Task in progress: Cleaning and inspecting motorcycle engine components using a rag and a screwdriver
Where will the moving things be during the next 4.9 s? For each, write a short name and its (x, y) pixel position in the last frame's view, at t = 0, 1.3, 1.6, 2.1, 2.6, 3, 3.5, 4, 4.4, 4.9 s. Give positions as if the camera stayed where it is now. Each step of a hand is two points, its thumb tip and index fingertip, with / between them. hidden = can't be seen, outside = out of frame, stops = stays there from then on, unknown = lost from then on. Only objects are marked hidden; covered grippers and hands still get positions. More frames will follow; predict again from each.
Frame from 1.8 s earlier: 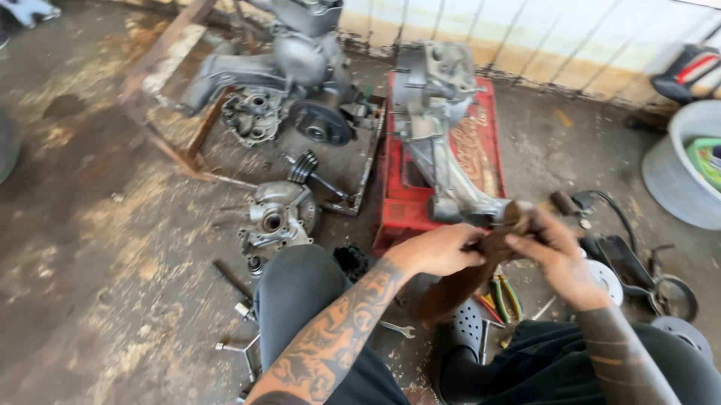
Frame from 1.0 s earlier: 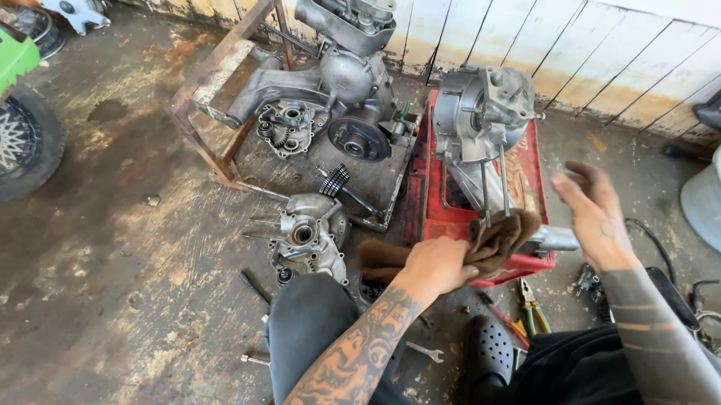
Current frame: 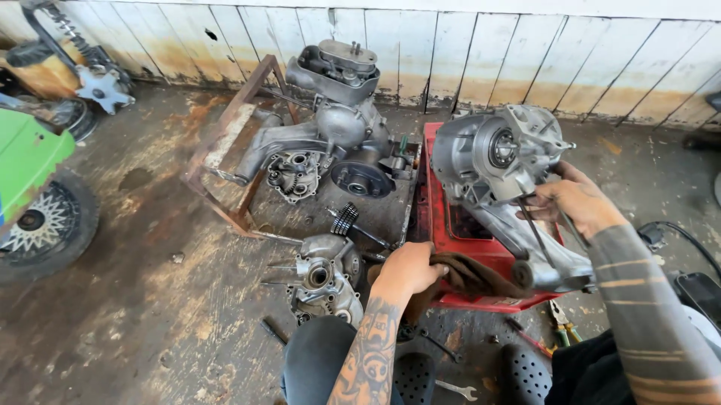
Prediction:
brown rag: (462, 278) (436, 215) (437, 220) (429, 237) (419, 245) (414, 255) (408, 274) (470, 340) (486, 355) (533, 272)
silver engine crankcase half with long studs: (505, 174) (527, 207) (532, 201) (523, 204) (505, 199) (495, 201) (514, 207) (543, 202) stops
left hand: (440, 272)/(426, 263) (453, 157)/(443, 159) (448, 160)/(432, 161) (430, 177)/(427, 185) (407, 183)/(406, 188) (417, 185)/(388, 192) (413, 232)/(389, 223) (479, 320)/(485, 294) (445, 260)/(436, 245) (446, 254)/(434, 221)
right hand: (541, 191)/(538, 166) (620, 242)/(585, 209) (624, 249)/(605, 240) (621, 239)/(622, 255) (613, 203)/(603, 211) (585, 197)/(587, 197) (591, 216)/(598, 192) (480, 364)/(491, 291) (483, 307)/(503, 304) (539, 272)/(569, 241)

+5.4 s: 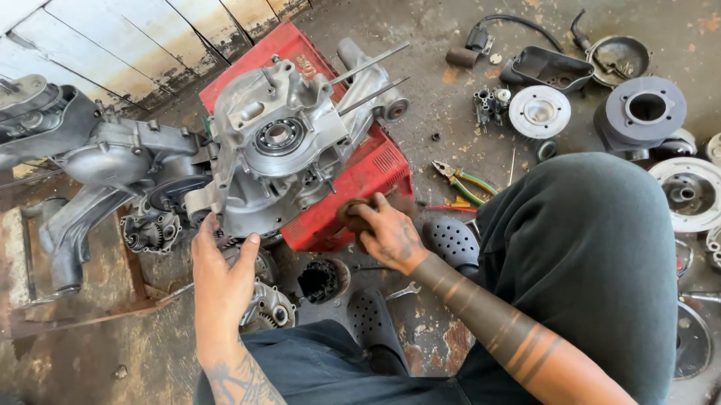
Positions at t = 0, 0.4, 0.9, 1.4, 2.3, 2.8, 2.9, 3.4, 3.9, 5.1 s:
brown rag: (358, 214) (321, 178) (329, 205) (348, 133) (280, 211) (264, 223) (251, 217) (249, 212) (232, 223) (244, 210)
left hand: (255, 241)/(214, 219) (266, 243)/(221, 226) (270, 245)/(226, 228) (278, 246)/(238, 230) (285, 263)/(265, 258) (237, 249)/(202, 217) (240, 251)/(220, 211) (246, 260)/(216, 221) (233, 260)/(209, 219) (222, 203)/(207, 180)
right hand: (367, 235)/(350, 210) (341, 186)/(342, 150) (357, 203)/(359, 196) (321, 175)/(308, 133) (285, 211)/(286, 179) (280, 212)/(276, 183) (262, 222)/(244, 185) (264, 227)/(253, 220) (246, 238)/(232, 212) (258, 217)/(250, 190)

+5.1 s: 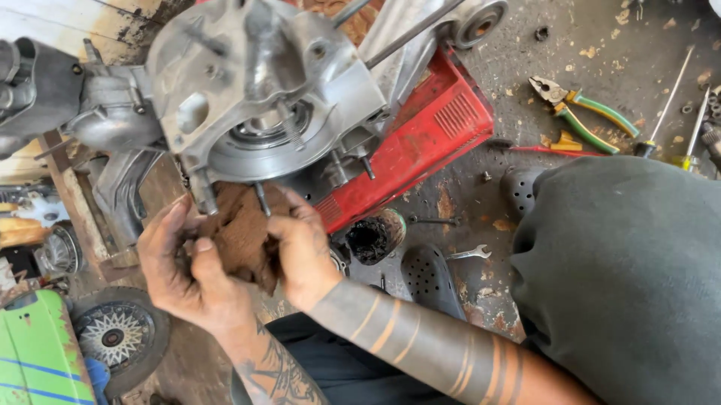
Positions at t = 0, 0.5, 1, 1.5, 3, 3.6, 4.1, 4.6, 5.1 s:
brown rag: (242, 231) (237, 219) (264, 182) (280, 165) (314, 200) (305, 220) (299, 221) stops
left hand: (202, 239)/(177, 209) (209, 236)/(187, 188) (215, 193)/(176, 198) (187, 201)/(162, 208) (132, 271)/(106, 248) (211, 245)/(189, 241) (205, 233)/(195, 250) (207, 243)/(197, 245) (202, 245)/(195, 240)
right hand: (267, 229)/(257, 190) (266, 236)/(253, 195) (280, 241)/(273, 215) (296, 238)/(283, 213) (326, 192)/(332, 148) (281, 235)/(278, 192) (273, 243)/(274, 194) (279, 238)/(275, 194) (275, 238)/(271, 200)

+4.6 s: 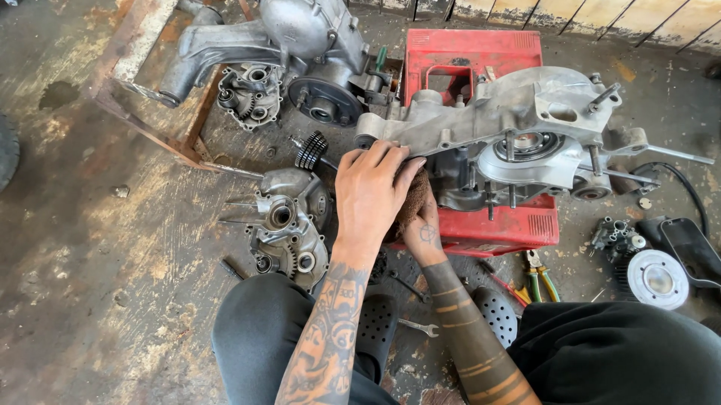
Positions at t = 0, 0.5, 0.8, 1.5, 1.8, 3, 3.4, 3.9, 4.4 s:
brown rag: (415, 200) (416, 199) (414, 201) (400, 194) (394, 190) (406, 199) stops
left hand: (423, 161)/(408, 156) (420, 160)/(410, 153) (422, 163)/(407, 155) (431, 187)/(427, 173) (416, 230)/(417, 216) (399, 163)/(396, 161) stops

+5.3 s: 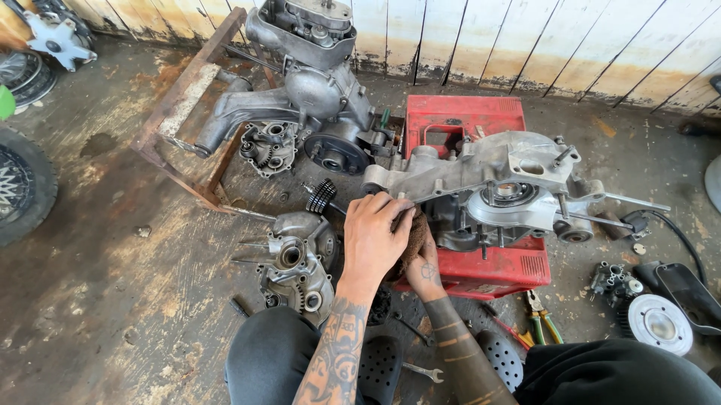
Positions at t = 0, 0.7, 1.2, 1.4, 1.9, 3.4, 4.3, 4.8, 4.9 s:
brown rag: (413, 240) (415, 239) (415, 240) (415, 240) (415, 238) (429, 220) (410, 292) (559, 327) (566, 327)
left hand: (413, 210)/(412, 208) (415, 211)/(412, 208) (416, 211)/(412, 210) (417, 211)/(413, 210) (415, 210)/(413, 210) (414, 194)/(421, 179) (428, 230)/(412, 183) (461, 261)/(430, 205) (469, 267)/(437, 208)
right hand: (397, 239)/(409, 212) (397, 240)/(413, 212) (397, 239)/(412, 211) (396, 238)/(411, 210) (397, 240)/(413, 212) (412, 250)/(454, 206) (426, 305)/(414, 275) (592, 342)/(580, 325) (581, 346)/(583, 330)

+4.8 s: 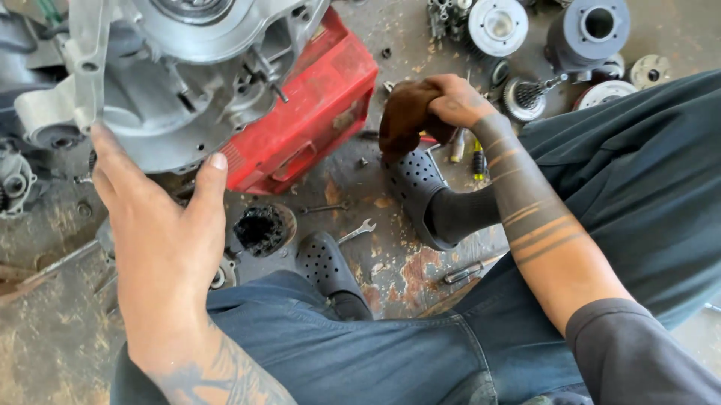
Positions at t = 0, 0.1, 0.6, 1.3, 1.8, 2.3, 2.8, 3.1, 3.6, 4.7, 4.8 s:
long screwdriver with black and yellow handle: (460, 139) (460, 139) (461, 125) outside outside (457, 72) (456, 44) outside (440, 55) (446, 29) (456, 26)
left hand: (214, 164)/(95, 135) (232, 162)/(125, 127) (242, 181)/(163, 149) (147, 147)/(16, 130) (150, 91)/outside (193, 44)/outside (141, 33)/outside (132, 31)/outside (137, 31)/outside (138, 31)/outside (140, 36)/outside
right hand: (439, 103)/(424, 95) (438, 113)/(432, 96) (444, 148)/(461, 142) (461, 11)/outside (545, 48)/outside (473, 163)/(481, 105) (461, 148)/(466, 89) (444, 110)/(449, 40) (438, 155)/(442, 103) (431, 141)/(446, 76) (441, 146)/(451, 82)

